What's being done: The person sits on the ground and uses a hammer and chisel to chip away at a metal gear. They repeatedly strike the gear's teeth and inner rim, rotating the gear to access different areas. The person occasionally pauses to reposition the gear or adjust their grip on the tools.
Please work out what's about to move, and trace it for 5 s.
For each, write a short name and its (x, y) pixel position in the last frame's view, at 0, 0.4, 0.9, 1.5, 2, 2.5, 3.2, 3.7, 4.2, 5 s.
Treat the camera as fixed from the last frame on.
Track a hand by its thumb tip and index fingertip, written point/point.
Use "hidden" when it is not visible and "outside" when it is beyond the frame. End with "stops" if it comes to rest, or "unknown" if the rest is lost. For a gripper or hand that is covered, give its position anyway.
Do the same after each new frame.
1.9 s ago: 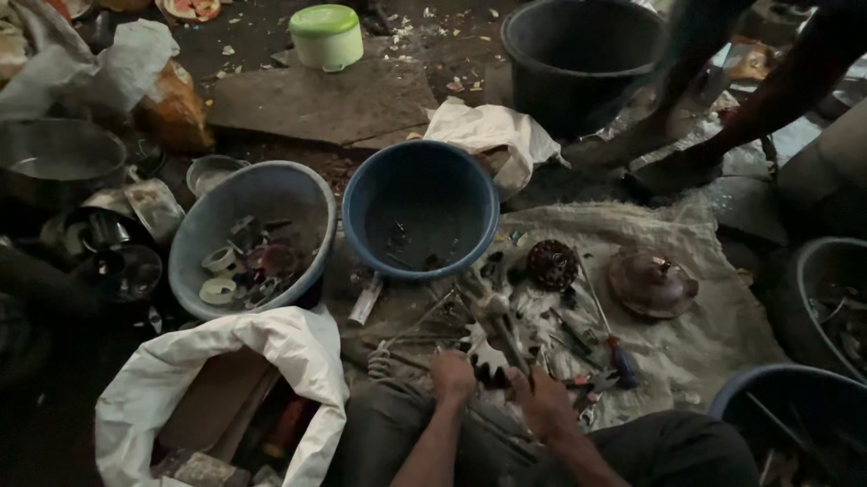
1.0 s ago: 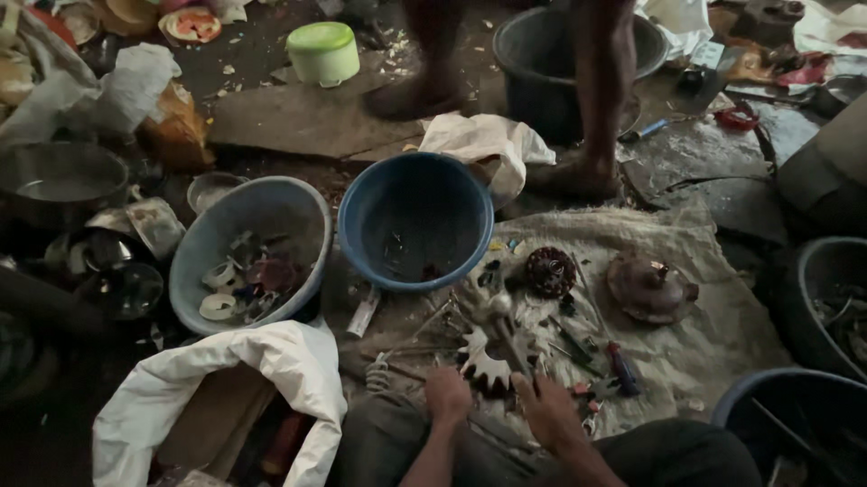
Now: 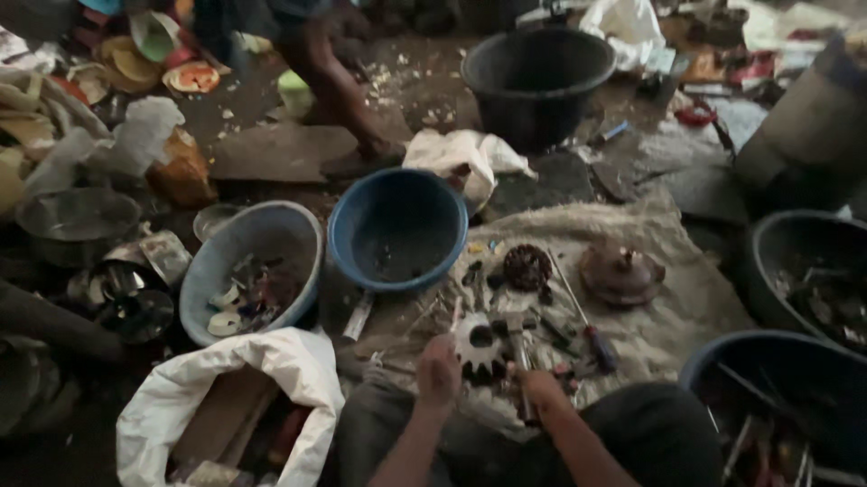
hammer: (522, 356) (552, 358) (466, 317) stops
thin chisel-like metal rod: hidden hidden hidden hidden (491, 318) (485, 288) (499, 297) (481, 353) (480, 346) (479, 335)
left hand: (452, 352)/(445, 356) (460, 372)/(458, 369) (493, 353)/(489, 344) (418, 344)/(404, 335) (421, 344)/(408, 333) (419, 347)/(413, 344) (422, 348)/(414, 348) (420, 345)/(411, 338) (421, 342)/(412, 332) (424, 349)/(414, 340)
right hand: (510, 360)/(510, 378) (517, 366)/(517, 381) (480, 344)/(469, 355) (484, 316)/(491, 331) (491, 330)/(503, 340) (496, 322)/(501, 338) (497, 330)/(499, 346) (480, 353)/(478, 368) (478, 351)/(479, 368) (484, 343)/(482, 355)

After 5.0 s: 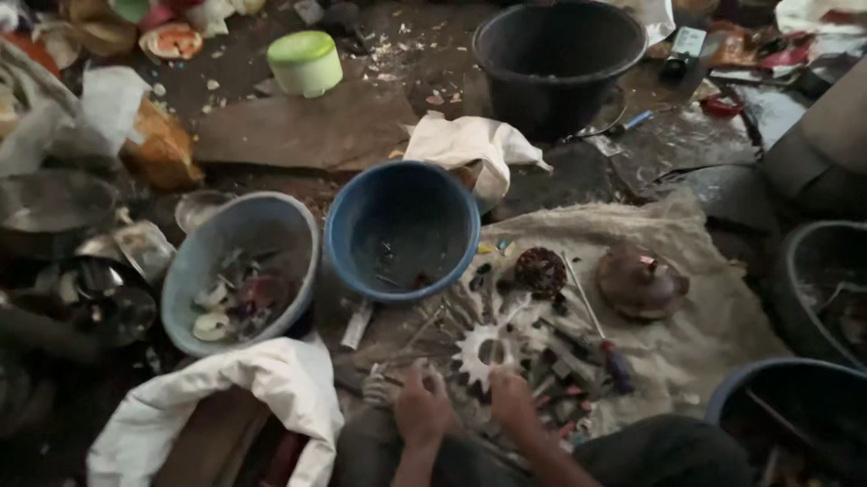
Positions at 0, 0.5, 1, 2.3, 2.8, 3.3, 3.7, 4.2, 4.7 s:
thin chisel-like metal rod: (496, 353) (497, 346) (485, 340) (486, 362) (486, 369) (461, 374) (461, 365) (508, 331) (507, 359)
left hand: (437, 371)/(425, 359) (433, 378)/(426, 375) (437, 371)/(424, 363) (436, 364)/(434, 365) (437, 357)/(436, 358) (458, 371)/(460, 371) (459, 361)/(466, 364) (431, 348)/(425, 346) (432, 351)/(432, 350)
right hand: (502, 363)/(499, 375) (498, 371)/(496, 389) (490, 368)/(487, 384) (482, 377)/(484, 390) (482, 377)/(489, 400) (466, 388)/(476, 403) (477, 386)/(475, 392) (513, 355)/(520, 371) (504, 379)/(516, 388)

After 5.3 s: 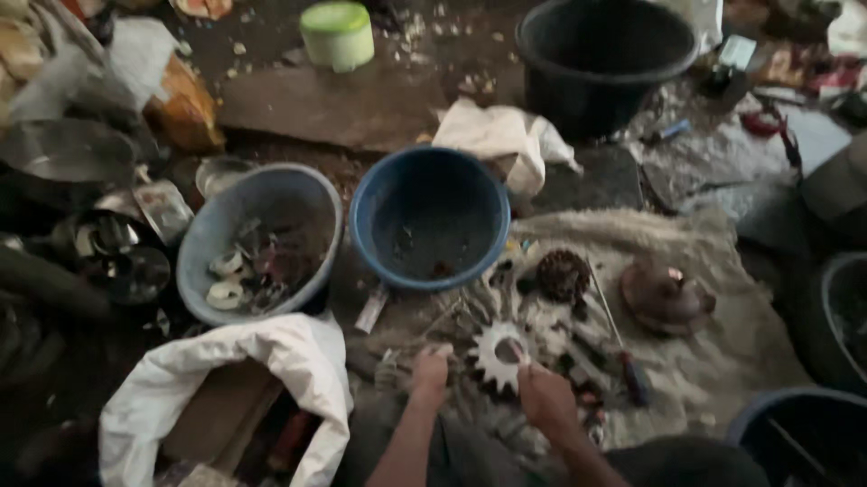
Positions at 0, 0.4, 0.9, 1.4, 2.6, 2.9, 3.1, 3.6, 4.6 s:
thin chisel-like metal rod: (519, 354) (533, 314) (527, 336) (517, 355) (524, 350) (525, 349) (539, 313) (531, 334) (467, 364)
left hand: (450, 338)/(452, 338) (450, 335)/(449, 337) (451, 336)/(455, 340) (454, 336)/(451, 339) (455, 334)/(456, 336) (458, 335)/(460, 335) (456, 339)/(457, 342) (464, 331)/(465, 338) (462, 336)/(471, 345)
right hand: (518, 366)/(527, 380) (538, 350)/(542, 368) (523, 362)/(525, 345) (521, 373)/(531, 387) (531, 356)/(537, 367) (525, 363)/(531, 378) (536, 360)/(537, 365) (532, 356)/(523, 367) (468, 390)/(469, 384)

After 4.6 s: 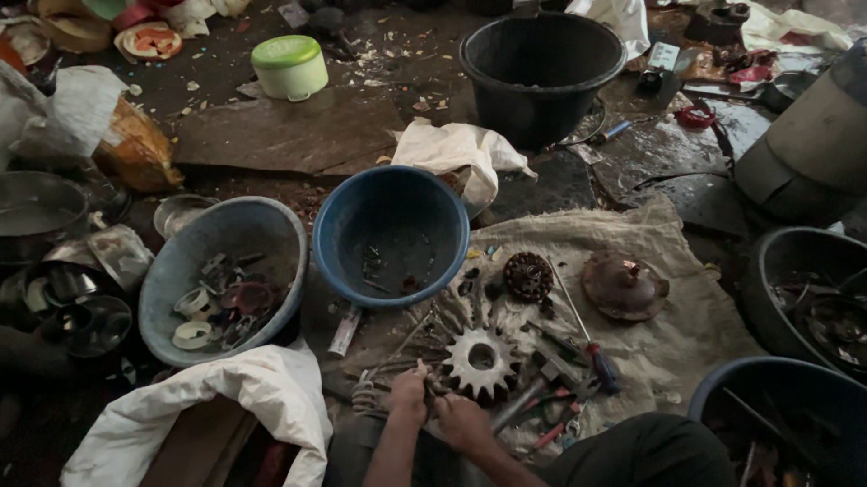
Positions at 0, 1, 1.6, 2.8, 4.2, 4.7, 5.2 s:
thin chisel-like metal rod: (432, 384) hidden hidden (497, 358) (472, 319) hidden hidden
small dark blue plastic basin: (392, 237) (392, 237) (392, 237) (392, 237) (398, 240) (368, 349) (304, 379)
left hand: (424, 357)/(435, 364) (382, 347)/(389, 349) (449, 361)/(447, 354) (375, 354)/(380, 351) (370, 308)/(362, 313) (335, 409)/(320, 407) outside
right hand: (435, 410)/(436, 404) (442, 426)/(448, 420) (475, 375)/(478, 348) (488, 379)/(496, 385) (485, 345)/(486, 338) (443, 358)/(447, 350) (401, 379)/(403, 388)

